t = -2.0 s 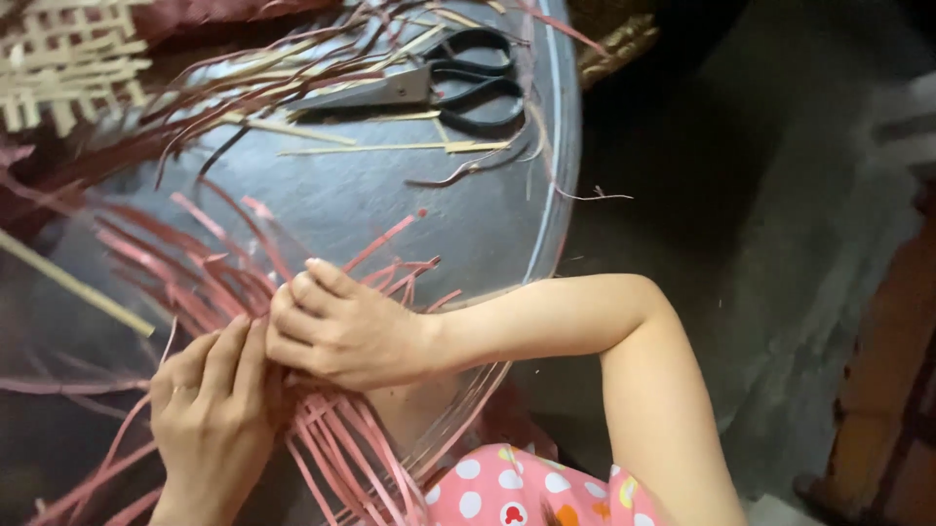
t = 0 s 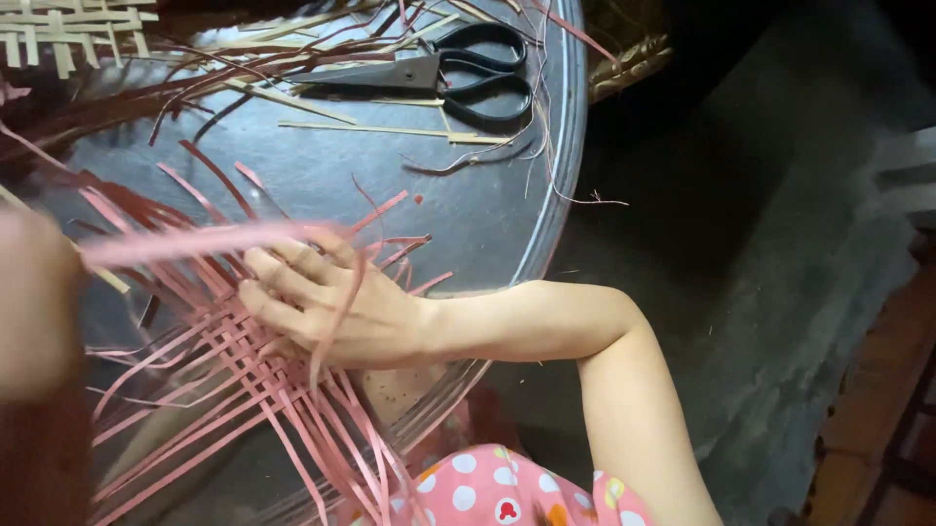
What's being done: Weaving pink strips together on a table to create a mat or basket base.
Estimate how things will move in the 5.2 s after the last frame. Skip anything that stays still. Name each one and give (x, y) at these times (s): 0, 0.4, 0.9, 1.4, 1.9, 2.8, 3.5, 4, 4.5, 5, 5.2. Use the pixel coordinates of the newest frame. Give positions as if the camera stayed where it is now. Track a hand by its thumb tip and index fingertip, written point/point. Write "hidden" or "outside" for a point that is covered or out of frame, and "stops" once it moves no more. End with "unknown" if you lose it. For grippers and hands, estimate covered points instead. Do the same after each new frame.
pink woven strip mat: (256, 351) (226, 347) (212, 371) (212, 371) (212, 371) (212, 371) (238, 360) (239, 353) (243, 351) (237, 356) (245, 354)
single pink weaving strip: (241, 235) (290, 379) outside (79, 344) (88, 288) (50, 301) (137, 287) (165, 280) (179, 284) (168, 273) (177, 273)
left hand: (62, 304)/(68, 316) (251, 434)/(258, 402) outside (75, 345)/(67, 352) (90, 284)/(90, 287) (53, 299)/(52, 305) (135, 287)/(140, 289) (144, 309)/(148, 290) (146, 325)/(145, 298) (145, 300)/(155, 282) (164, 299)/(174, 271)
right hand: (251, 353)/(243, 291) (284, 406)/(281, 395) (307, 509)/(289, 478) (248, 383)/(229, 353) (243, 378)/(221, 352) (229, 356)/(197, 323) (214, 266)/(175, 219) (199, 260)/(183, 257) (185, 265)/(187, 261) (186, 299)/(159, 293) (201, 287)/(184, 277)

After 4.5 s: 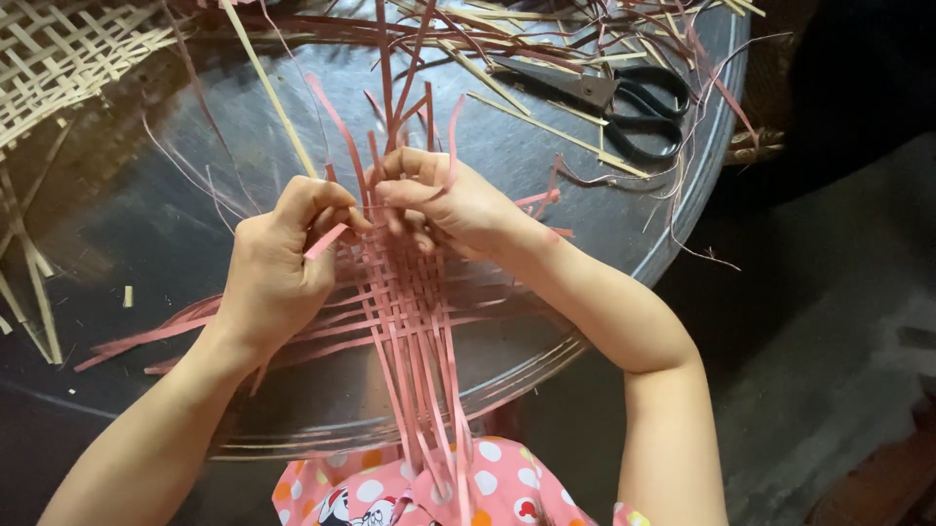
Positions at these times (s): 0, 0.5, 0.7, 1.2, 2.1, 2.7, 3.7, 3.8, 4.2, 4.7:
pink woven strip mat: (399, 283) (392, 286) (394, 287) (400, 290) (401, 290) (399, 296) (400, 300) stops
single pink weaving strip: (366, 206) (361, 193) (363, 195) (372, 177) (385, 176) (388, 187) (393, 204) stops
left hand: (327, 231)/(344, 208) (327, 209)/(345, 197) (346, 215)/(363, 193) (362, 187)/(362, 192) (350, 186)/(370, 175) (358, 183)/(371, 178) (375, 198)/(386, 195) (374, 198)/(386, 195) (374, 192)/(383, 191) (381, 197)/(390, 192)
right hand: (376, 191)/(372, 188) (372, 221)/(350, 208) (379, 215)/(362, 201) (394, 172)/(389, 166) (423, 162)/(428, 170) (410, 199)/(402, 164) (390, 190)/(391, 184) (387, 194)/(391, 188) (397, 191)/(403, 188) (395, 190)/(400, 189)

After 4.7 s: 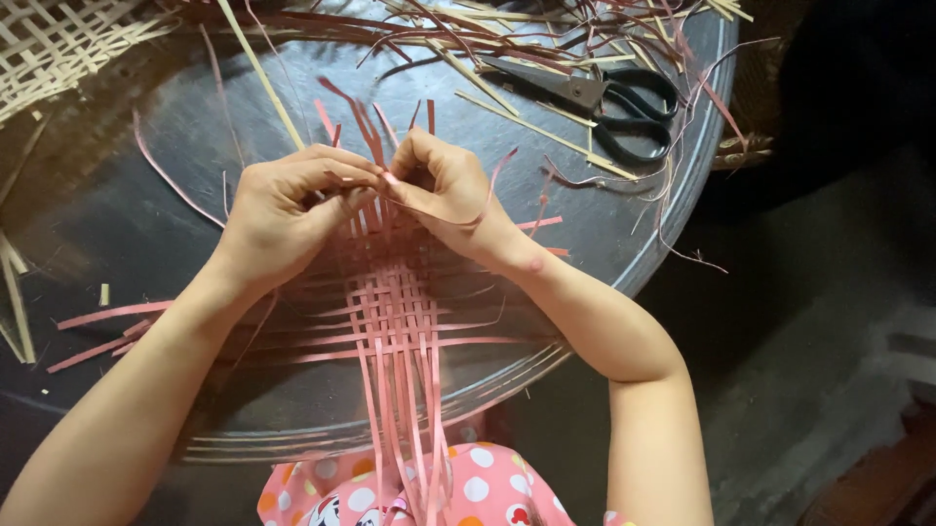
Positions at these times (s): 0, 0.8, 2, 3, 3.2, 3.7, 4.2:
pink woven strip mat: (389, 298) (380, 292) (378, 297) (370, 294) (372, 298) (373, 301) (380, 306)
single pink weaving strip: (386, 193) (371, 197) (365, 181) (359, 185) (362, 186) (375, 191) (373, 194)
left hand: (371, 190)/(380, 185) (353, 189)/(358, 185) (341, 172)/(354, 173) (334, 185)/(349, 178) (342, 186)/(351, 180) (357, 197)/(357, 191) (379, 208)/(353, 209)
right hand: (386, 184)/(391, 184) (385, 170)/(407, 165) (399, 228)/(382, 217) (391, 230)/(380, 219) (377, 227)/(365, 218) (374, 251)/(359, 246) (396, 206)/(372, 194)

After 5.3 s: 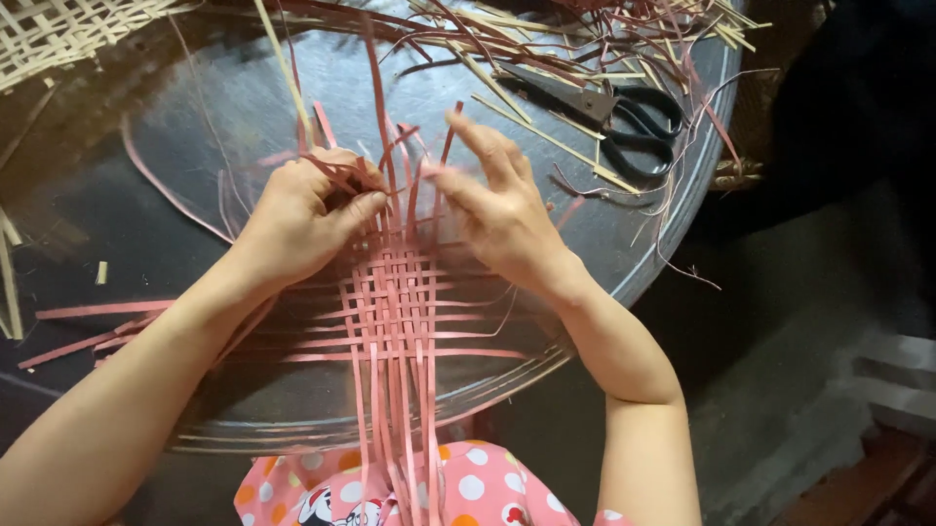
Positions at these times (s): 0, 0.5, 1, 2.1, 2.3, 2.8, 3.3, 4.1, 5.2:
single pink weaving strip: (395, 191) (403, 197) (397, 187) (395, 190) (395, 194) (389, 193) (391, 196) (394, 193) (386, 208)
left hand: (381, 202)/(389, 194) (382, 202)/(391, 189) (378, 190)/(388, 181) (373, 192)/(376, 191) (364, 196)/(367, 197) (368, 200)/(361, 207) (370, 199)/(357, 204) (371, 199)/(355, 206) (348, 215)/(358, 171)
right hand: (452, 188)/(427, 160) (431, 199)/(412, 136) (443, 187)/(431, 186) (473, 231)/(445, 214) (491, 190)/(476, 181) (451, 219)/(437, 205) (430, 232)/(431, 231) (416, 240)/(406, 237) (444, 210)/(435, 206)

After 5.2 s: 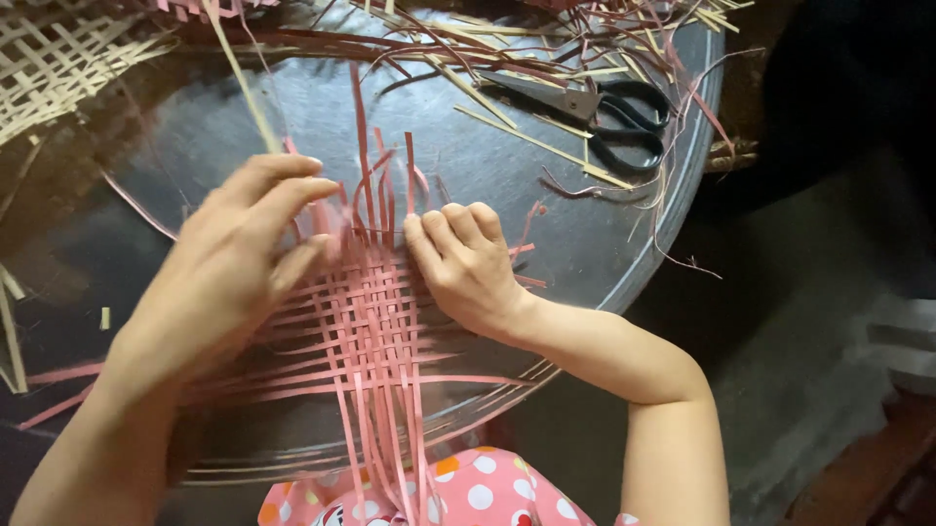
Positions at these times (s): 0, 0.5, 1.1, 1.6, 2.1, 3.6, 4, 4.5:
pink woven strip mat: (369, 313) (366, 318) (363, 321) (355, 323) (346, 331) (351, 323) stops
single pink weaving strip: (366, 231) (350, 229) (344, 226) (332, 248) (326, 254) (275, 244) (288, 250) (310, 263)
left hand: (327, 243)/(333, 198) (293, 252)/(277, 167) (285, 243)/(275, 234) (284, 256)/(271, 262) (278, 247)/(291, 258) (329, 222)/(337, 216) (354, 320)/(332, 242) (360, 324)/(343, 250)
right hand: (424, 228)/(415, 224) (432, 230)/(403, 235) (428, 229)/(405, 231) (412, 237)/(398, 245) (397, 247)/(366, 242) (381, 250)/(361, 243) (378, 257)/(357, 248) (352, 305)/(359, 254)

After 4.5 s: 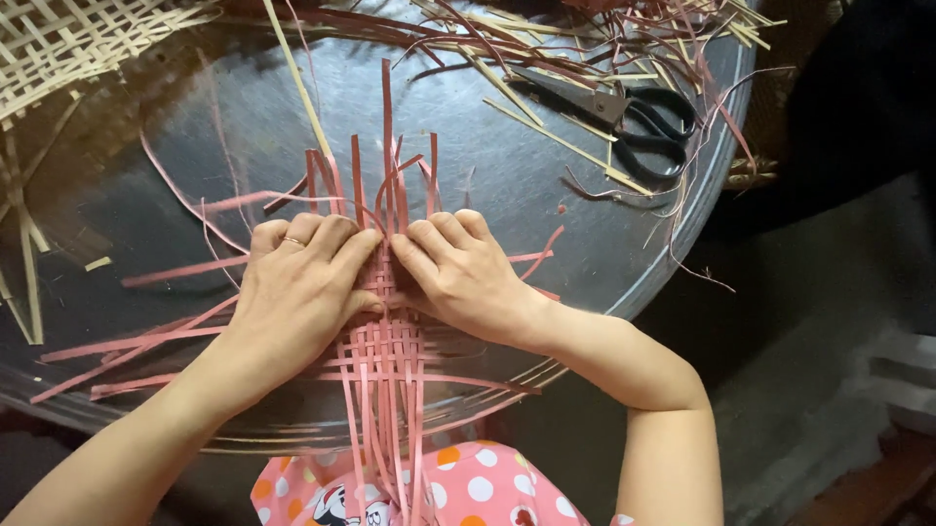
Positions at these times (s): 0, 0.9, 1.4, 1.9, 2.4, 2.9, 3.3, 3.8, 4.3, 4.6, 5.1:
single pink weaving strip: (344, 247) (347, 258) (348, 257) (350, 257) (371, 251) (374, 251) (374, 253) (371, 251) (374, 248) (368, 248) (374, 254)
left hand: (386, 310)/(376, 237) (390, 311)/(373, 258) (388, 311)/(371, 252) (389, 317)/(368, 264) (389, 316)/(369, 266) (385, 315)/(371, 266) (392, 316)/(371, 268) (387, 314)/(372, 266) (392, 310)/(373, 263) (383, 302)/(371, 265) (313, 272)/(304, 296)
right hand: (381, 292)/(392, 242) (380, 297)/(394, 248) (386, 294)/(397, 262) (385, 294)/(396, 266) (444, 262)/(442, 259) (428, 261)/(433, 265) (426, 264)/(433, 265) (425, 284)/(422, 279) (423, 285)/(418, 283) (424, 274)/(419, 278) (399, 337)/(412, 284)

